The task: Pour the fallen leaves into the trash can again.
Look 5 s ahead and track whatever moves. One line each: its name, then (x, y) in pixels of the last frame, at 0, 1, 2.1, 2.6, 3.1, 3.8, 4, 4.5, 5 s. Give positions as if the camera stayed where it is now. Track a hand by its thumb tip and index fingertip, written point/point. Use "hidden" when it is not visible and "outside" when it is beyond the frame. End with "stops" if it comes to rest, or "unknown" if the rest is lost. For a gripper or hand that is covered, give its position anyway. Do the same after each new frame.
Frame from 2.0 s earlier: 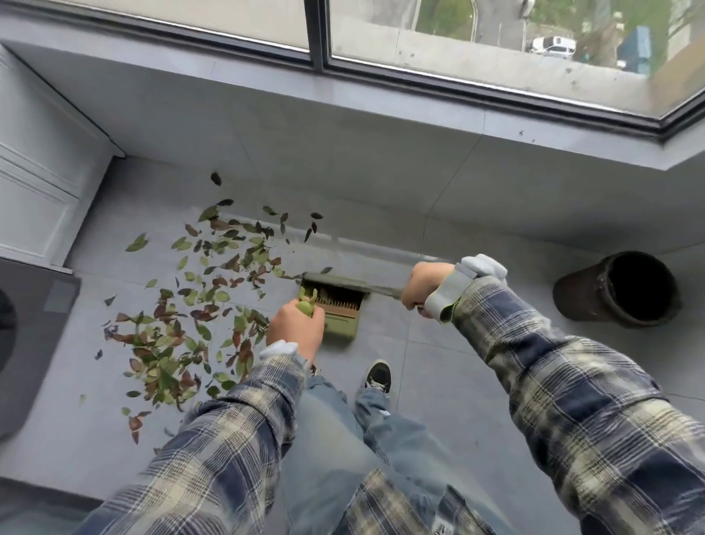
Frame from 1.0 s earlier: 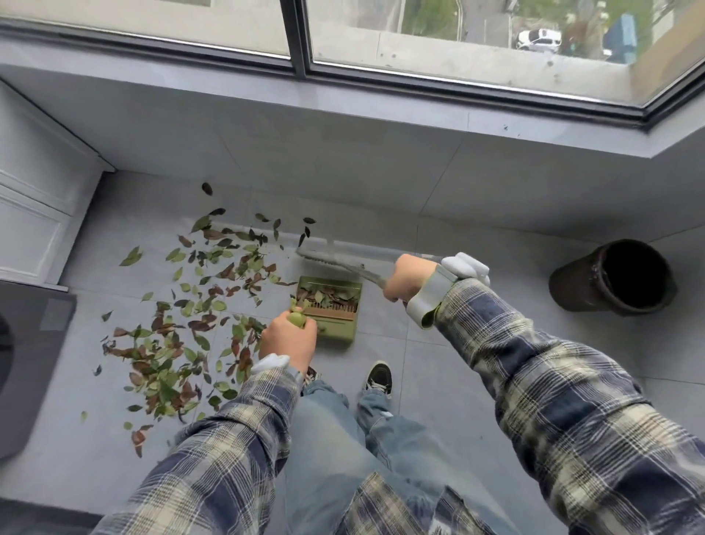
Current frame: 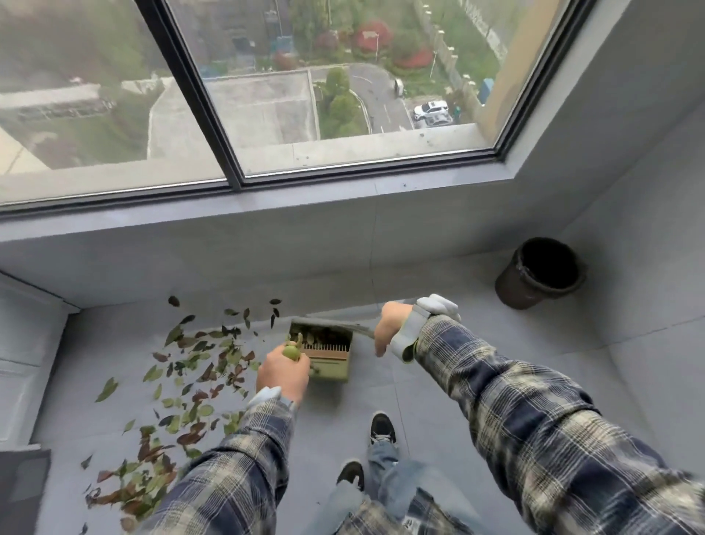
green long-handled dustpan: (322, 351) (564, 355) outside outside outside outside outside outside outside
grey-green broom: (344, 327) (632, 344) outside outside outside outside outside outside outside
left hand: (302, 356)/(304, 359) (559, 316)/(554, 316) outside outside outside outside outside outside outside
right hand: (377, 357)/(362, 337) (692, 412)/(703, 411) outside outside outside outside outside outside outside

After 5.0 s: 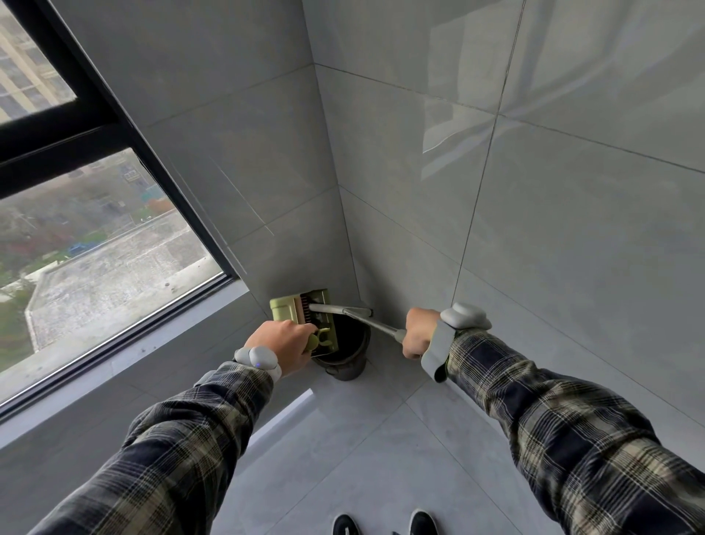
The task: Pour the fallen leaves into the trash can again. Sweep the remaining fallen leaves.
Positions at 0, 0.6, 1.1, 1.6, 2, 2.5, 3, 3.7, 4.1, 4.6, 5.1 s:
green long-handled dustpan: (303, 314) (313, 319) (314, 313) (321, 309) (324, 310) (326, 314) (333, 339) outside outside outside hidden
grey-green broom: (355, 314) (369, 315) (382, 318) (384, 319) (388, 319) (394, 314) (374, 317) outside outside outside hidden
left hand: (307, 341)/(309, 335) (325, 347)/(325, 340) (328, 344)/(327, 337) (329, 341)/(330, 339) (332, 340)/(333, 337) (336, 344)/(336, 342) (314, 309)/(315, 316) outside outside unknown
right hand: (419, 346)/(420, 343) (433, 352)/(434, 347) (447, 360)/(449, 353) (448, 355)/(448, 350) (453, 355)/(451, 350) (457, 354)/(456, 347) (436, 358)/(438, 352) outside outside outside outside

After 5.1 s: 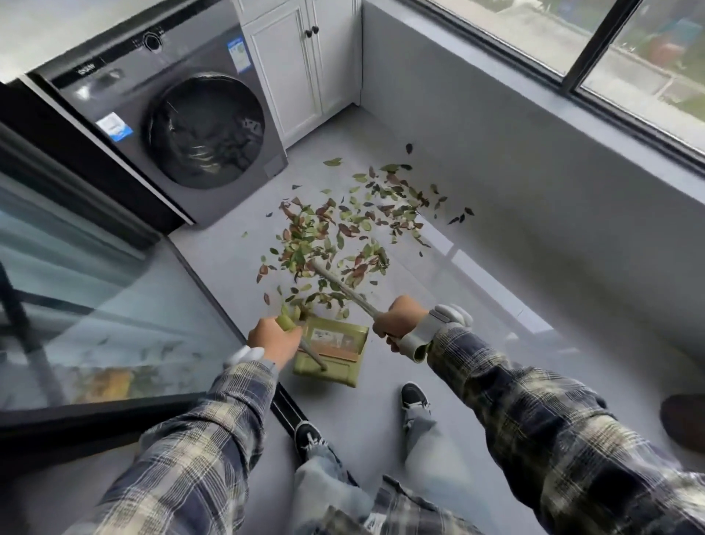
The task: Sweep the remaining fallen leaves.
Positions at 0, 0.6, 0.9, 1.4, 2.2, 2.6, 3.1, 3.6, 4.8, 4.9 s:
green long-handled dustpan: (332, 351) (292, 397) (284, 408) (284, 407) (284, 364) (288, 351) stops
grey-green broom: (345, 289) (276, 338) (260, 358) (295, 342) (308, 335) (299, 301) (299, 332) (302, 297) (296, 322) (297, 326)
left hand: (299, 326)/(294, 342) (275, 389)/(274, 399) (267, 400)/(266, 408) (267, 399)/(265, 406) (263, 372)/(259, 380) (268, 363)/(267, 370) (274, 359)/(272, 365) (274, 353)/(273, 361) stops
right hand: (385, 332)/(390, 328) (322, 387)/(322, 381) (303, 397)/(299, 387) (335, 389)/(335, 387) (329, 382)/(336, 374) (324, 341)/(326, 336) (327, 356)/(330, 354) (323, 334)/(323, 334) (324, 343)/(325, 346) (328, 337)/(330, 340)

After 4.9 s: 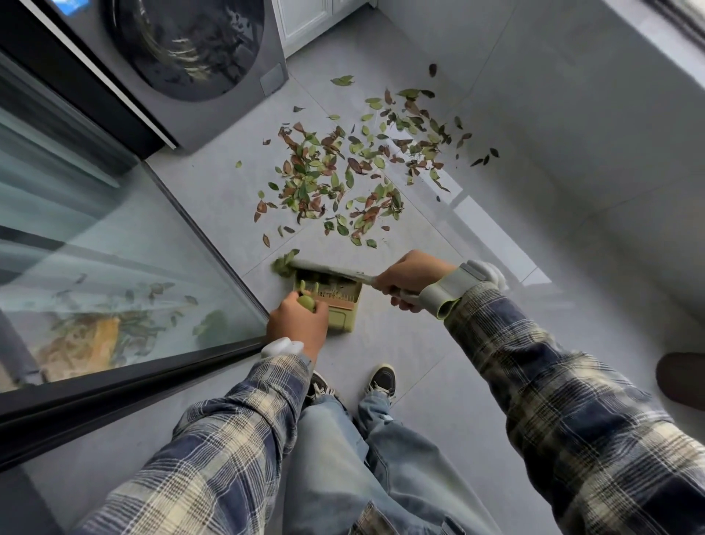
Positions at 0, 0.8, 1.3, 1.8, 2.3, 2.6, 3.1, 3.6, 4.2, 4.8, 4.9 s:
green long-handled dustpan: (329, 300) (325, 295) (328, 297) (328, 299) (328, 297) (331, 305) (328, 332) (319, 351) (313, 332) (307, 340) (307, 340)
grey-green broom: (344, 274) (348, 249) (344, 227) (344, 272) (349, 256) (350, 286) (349, 276) (299, 300) (326, 295) (300, 295) (310, 302)
left hand: (312, 303)/(309, 313) (314, 302)/(311, 309) (315, 302)/(313, 311) (313, 304)/(310, 313) (313, 302)/(310, 314) (312, 306)/(307, 316) (310, 343)/(313, 358) (312, 363)/(312, 374) (301, 353)/(302, 364) stops
right hand: (384, 288)/(386, 291) (378, 290)/(376, 292) (373, 274)/(373, 279) (385, 288)/(387, 290) (382, 300)/(382, 298) (399, 304)/(400, 302) (382, 319)/(390, 320) (349, 356)/(344, 339) (374, 323)/(368, 322) (346, 344)/(350, 341) (362, 346)/(365, 338)

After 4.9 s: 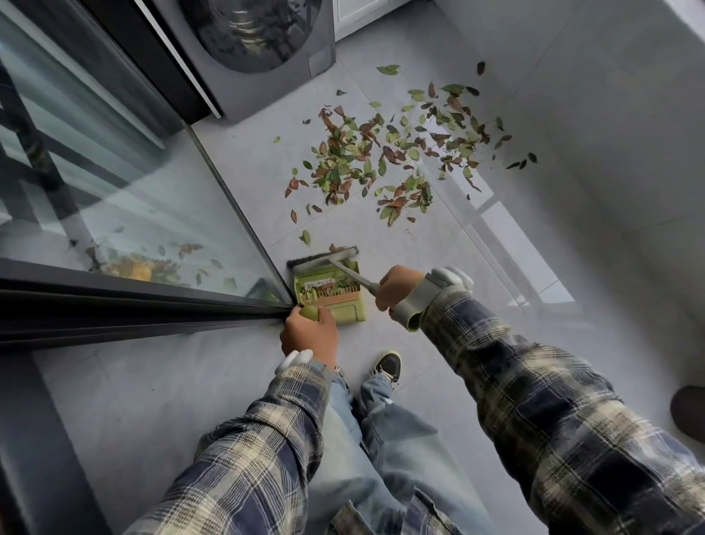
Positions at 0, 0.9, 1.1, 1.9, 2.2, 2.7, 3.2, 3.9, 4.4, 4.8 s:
green long-handled dustpan: (329, 296) (325, 287) (327, 282) (362, 279) (406, 257) (401, 196) (385, 166) (385, 153) stops
grey-green broom: (336, 264) (338, 258) (344, 248) (399, 239) (470, 196) (464, 139) (426, 131) (426, 95) (405, 121) (418, 102)
left hand: (321, 310)/(321, 319) (316, 298)/(313, 302) (318, 296)/(315, 302) (341, 285)/(339, 296) (371, 251)/(371, 264) (375, 188)/(370, 197) (358, 169)/(356, 173) (368, 161)/(362, 166) stops
right hand: (380, 310)/(383, 306) (374, 277)/(376, 280) (385, 268)/(387, 271) (433, 280)/(437, 284) (496, 253)/(493, 252) (471, 194)/(470, 197) (425, 177)/(426, 179) (432, 140)/(431, 140) (421, 165)/(418, 169) (440, 148)/(439, 150)

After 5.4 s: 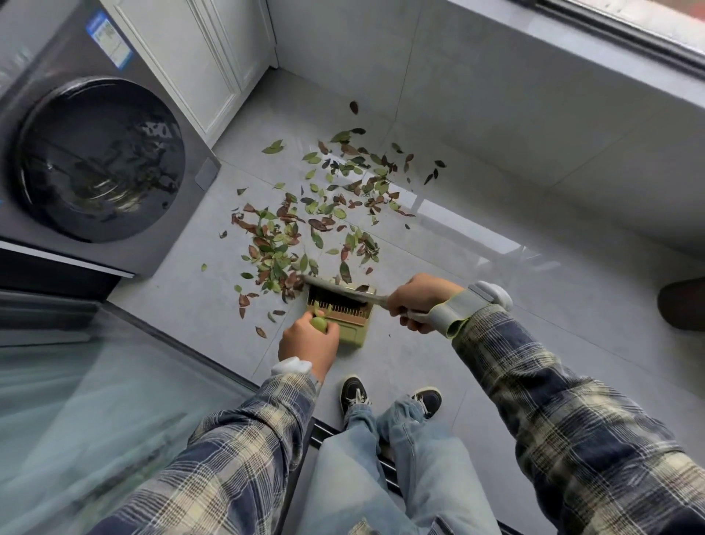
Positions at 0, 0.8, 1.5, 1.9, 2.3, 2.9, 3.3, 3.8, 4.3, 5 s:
grey-green broom: (350, 292) (345, 263) (357, 236) (356, 277) (359, 254) (353, 288) (357, 265) (355, 294) (357, 277) (386, 291)
right hand: (393, 312)/(395, 313) (380, 301)/(381, 303) (384, 289)/(383, 291) (398, 301)/(400, 304) (394, 286)/(395, 285) (392, 304)/(397, 307) (391, 287)/(394, 289) (403, 302)/(407, 301) (391, 320)/(394, 317) (422, 323)/(436, 324)

